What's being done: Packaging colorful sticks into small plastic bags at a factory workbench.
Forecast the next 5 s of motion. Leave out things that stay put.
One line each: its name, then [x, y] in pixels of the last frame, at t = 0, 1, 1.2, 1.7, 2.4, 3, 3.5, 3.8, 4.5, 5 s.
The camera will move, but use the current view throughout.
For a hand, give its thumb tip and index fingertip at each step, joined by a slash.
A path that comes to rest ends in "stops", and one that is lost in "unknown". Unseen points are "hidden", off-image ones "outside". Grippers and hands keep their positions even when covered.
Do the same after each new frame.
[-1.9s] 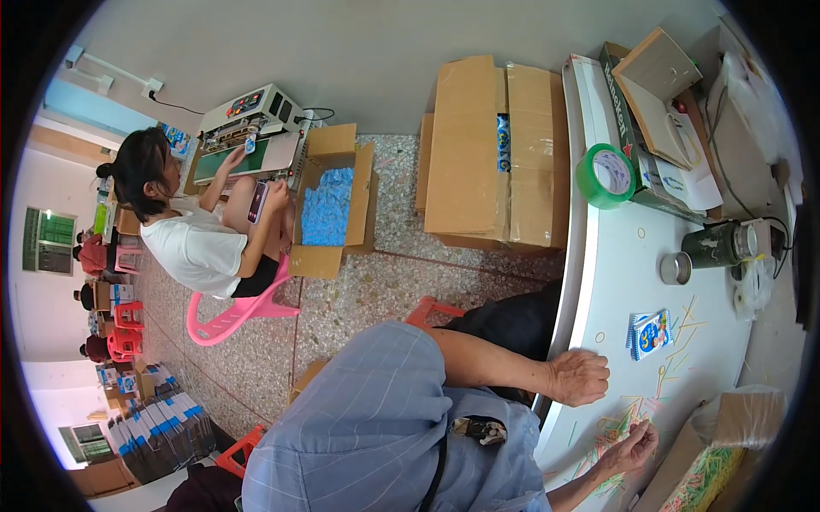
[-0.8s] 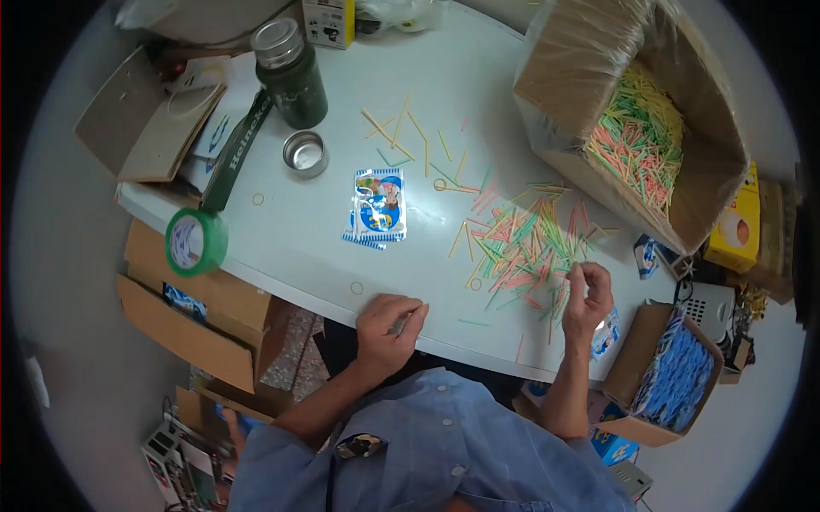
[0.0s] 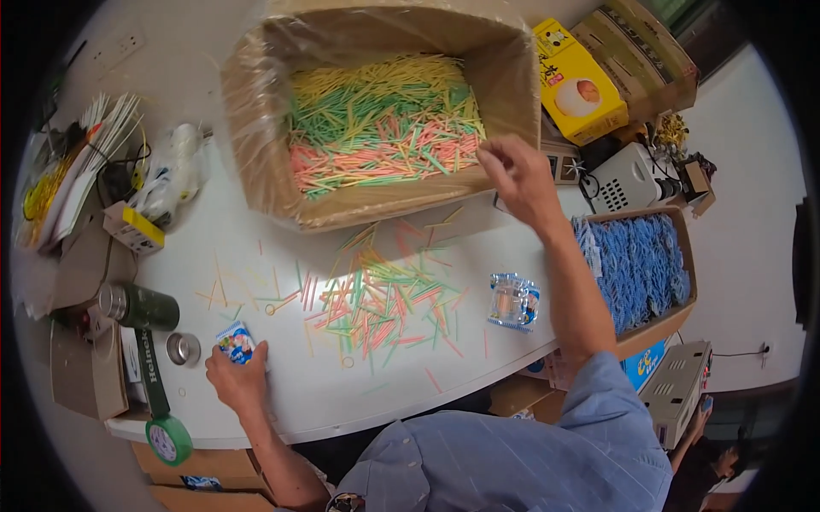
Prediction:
blue and white printed plastic bag: [236, 344] [239, 357] [241, 358] [233, 360] [244, 357] [247, 355] [241, 358] [258, 365] [327, 368] [327, 365]
bunch of pink sticks: hidden [455, 129] [466, 119] [383, 386] [291, 355] [304, 307] [320, 307] [320, 302] [315, 312] [318, 322]
left hand: [261, 351]/[220, 350] [231, 353]/[214, 357] [230, 355]/[214, 357] [381, 381]/[367, 343] [244, 348]/[227, 355] [236, 347]/[230, 358] [224, 354]/[217, 355] [244, 356]/[250, 354] [314, 362]/[319, 356] [315, 357]/[315, 347]
right hand: [481, 161]/[483, 153] [449, 137]/[451, 131] [458, 120]/[459, 119] [374, 381]/[363, 390] [291, 358]/[280, 352] [297, 314]/[294, 312] [311, 312]/[307, 314] [314, 287]/[305, 295] [316, 292]/[306, 303] [312, 322]/[305, 331]

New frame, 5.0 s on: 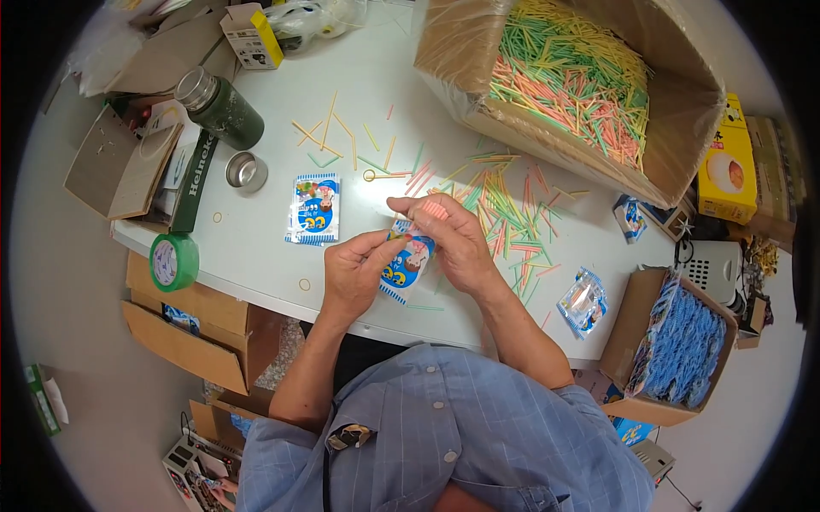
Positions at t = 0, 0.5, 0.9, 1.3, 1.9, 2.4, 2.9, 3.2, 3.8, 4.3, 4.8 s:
blue and white printed plastic bag: [405, 260] [404, 253] [451, 258] [599, 292] [582, 296] stops
blue and white printed plastic bag: [315, 209] [315, 209] [315, 209] [315, 209] [315, 209] [313, 199] [284, 189] [291, 194] [290, 198] [404, 193] [327, 205]
bunch of pink and green sticks: hidden hidden hidden hidden hidden hidden hidden hidden [672, 110] [529, 222] [419, 251]
left hand: [401, 246]/[404, 236] [394, 237]/[395, 226] [362, 221]/[350, 211] [305, 197]/[276, 196] [286, 196]/[279, 204] [282, 199]/[275, 195] [257, 198]/[266, 200] [264, 204]/[273, 204] [266, 206]/[275, 208] [378, 188]/[391, 190] [316, 205]/[326, 205]
right hand: [426, 209]/[410, 214] [424, 214]/[397, 215] [458, 261]/[459, 244] [605, 284]/[611, 279] [585, 285]/[616, 274] [645, 156]/[645, 147] [637, 147]/[636, 145] [635, 142]/[636, 139] [666, 108]/[661, 111] [527, 212]/[506, 210] [408, 253]/[398, 259]

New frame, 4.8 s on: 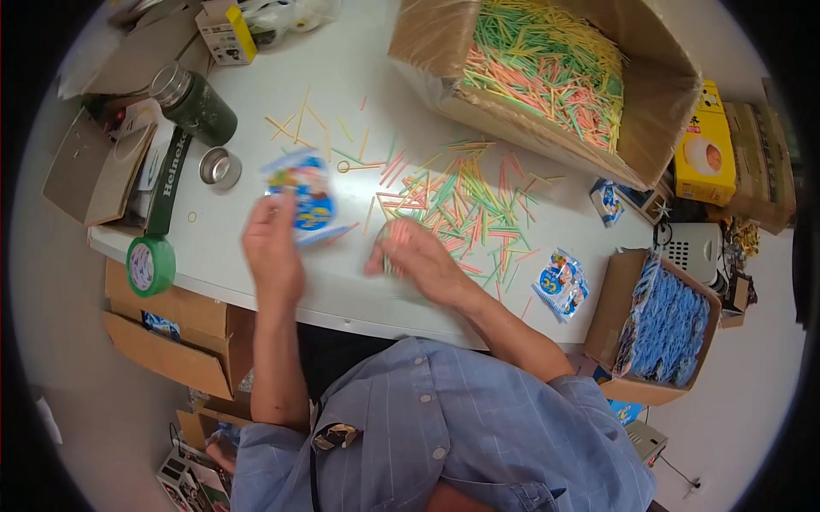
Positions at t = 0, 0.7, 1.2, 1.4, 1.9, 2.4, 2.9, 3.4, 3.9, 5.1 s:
blue and white printed plastic bag: [302, 196] [261, 222] [346, 229] [362, 238] [379, 250] [378, 246] [377, 245] [378, 245] [378, 240] [467, 242]
bunch of pink and green sticks: [397, 241] [344, 188] [405, 172] [411, 173] [408, 189] [409, 195] [413, 195] [404, 194] hidden hidden
left hand: [291, 198]/[301, 198] [249, 216]/[256, 208] [336, 223]/[342, 223] [349, 230]/[356, 230] [369, 241]/[381, 246] [365, 234]/[376, 235] [366, 234]/[376, 236] [368, 237]/[374, 227] [376, 230]/[377, 215] [367, 234]/[347, 210]
right hand: [386, 243]/[376, 250] [336, 195]/[334, 188] [415, 151]/[407, 144] [426, 151]/[417, 143] [420, 170]/[410, 156] [414, 182]/[405, 169] [412, 188]/[406, 173] [399, 188]/[389, 182] [393, 185]/[362, 198] [466, 239]/[466, 225]

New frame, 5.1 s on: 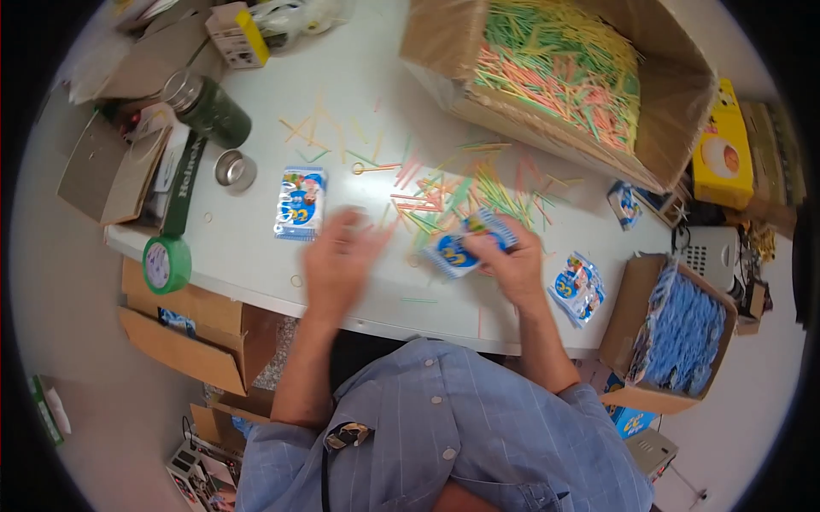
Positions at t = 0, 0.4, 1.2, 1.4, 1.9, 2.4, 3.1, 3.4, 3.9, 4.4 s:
blue and white printed plastic bag: [470, 243] [580, 269] [578, 283] stops
blue and white printed plastic bag: [301, 202] [301, 202] [301, 202] [301, 202] [259, 200] [266, 201] [269, 200] [312, 212] [375, 234] [378, 244]
bunch of green sticks: hidden hidden hidden hidden hidden hidden [651, 95] [555, 177] [468, 185] [449, 191]
left hand: [369, 238]/[349, 215] [279, 201]/[259, 205] [268, 206]/[261, 206] [259, 210]/[251, 209] [240, 215]/[251, 216] [246, 218]/[255, 214] [250, 207]/[257, 200] [304, 207]/[309, 197] [369, 231]/[374, 226] [370, 231]/[378, 228]
right hand: [469, 240]/[469, 226] [581, 256]/[585, 250] [576, 283]/[595, 268] [636, 223]/[645, 215] [633, 90]/[631, 87] [622, 83]/[622, 82] [647, 85]/[637, 88] [559, 155]/[536, 162] [470, 170]/[447, 169] [453, 174]/[428, 173]

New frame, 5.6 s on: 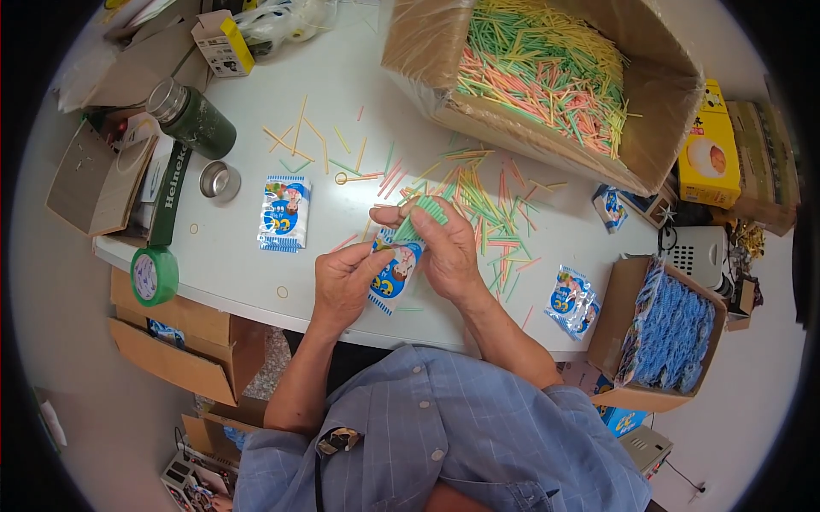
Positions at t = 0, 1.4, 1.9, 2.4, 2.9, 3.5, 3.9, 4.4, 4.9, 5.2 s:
blue and white printed plastic bag: [392, 268] [537, 274] [566, 296] stops
blue and white printed plastic bag: [284, 212] [284, 212] [284, 212] [282, 210] [267, 201] [225, 191] [467, 178] [445, 213] [426, 252] [433, 265]
bunch of pink, green and yellow sticks: hidden hidden hidden hidden hidden [638, 127] [456, 257] [426, 258] [445, 199] [457, 203]
left hand: [388, 255]/[393, 246] [273, 212]/[248, 202] [271, 208]/[254, 204] [261, 214]/[256, 212] [249, 221]/[244, 213] [208, 218]/[220, 207] [430, 170]/[445, 177] [431, 200]/[433, 218] [397, 251]/[407, 254] [409, 262]/[416, 269]
right hand: [418, 213]/[398, 208] [538, 263]/[542, 247] [598, 269]/[613, 254] [618, 131]/[617, 130] [612, 124]/[614, 120] [639, 115]/[623, 126] [447, 237]/[438, 258] [415, 228]/[403, 254] [448, 190]/[429, 196] [461, 187]/[440, 193]

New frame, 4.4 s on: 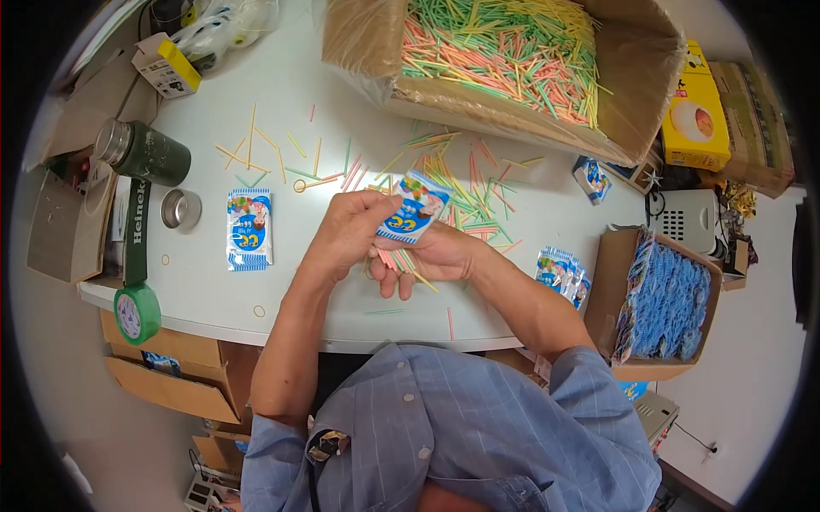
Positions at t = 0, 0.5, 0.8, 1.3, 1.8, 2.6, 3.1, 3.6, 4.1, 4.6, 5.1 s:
blue and white printed plastic bag: [413, 209] [395, 254] [405, 265] [405, 254] [327, 251] [236, 249] [327, 214] [299, 237] [336, 261] [363, 277] [368, 281]
bunch of pink, green and yellow sticks: [397, 259] [411, 192] [425, 195] [400, 203] [375, 211] [317, 208] [332, 210] [349, 213] [386, 195] [375, 212] [376, 217]
left hand: [396, 196]/[402, 214] [366, 256]/[377, 257] [380, 265]/[389, 271] [383, 250]/[390, 259] [309, 266]/[319, 261] [223, 263]/[234, 253] [298, 230]/[296, 218] [292, 236]/[295, 223] [326, 257]/[336, 255] [355, 267]/[370, 274] [363, 270]/[379, 280]
right hand: [381, 229]/[373, 257] [413, 182]/[394, 191] [427, 177]/[406, 187] [397, 231]/[378, 224] [363, 203]/[350, 207] [308, 216]/[306, 206] [309, 230]/[301, 205] [348, 184]/[333, 188] [397, 162]/[378, 171] [391, 176]/[369, 186] [388, 184]/[367, 192]

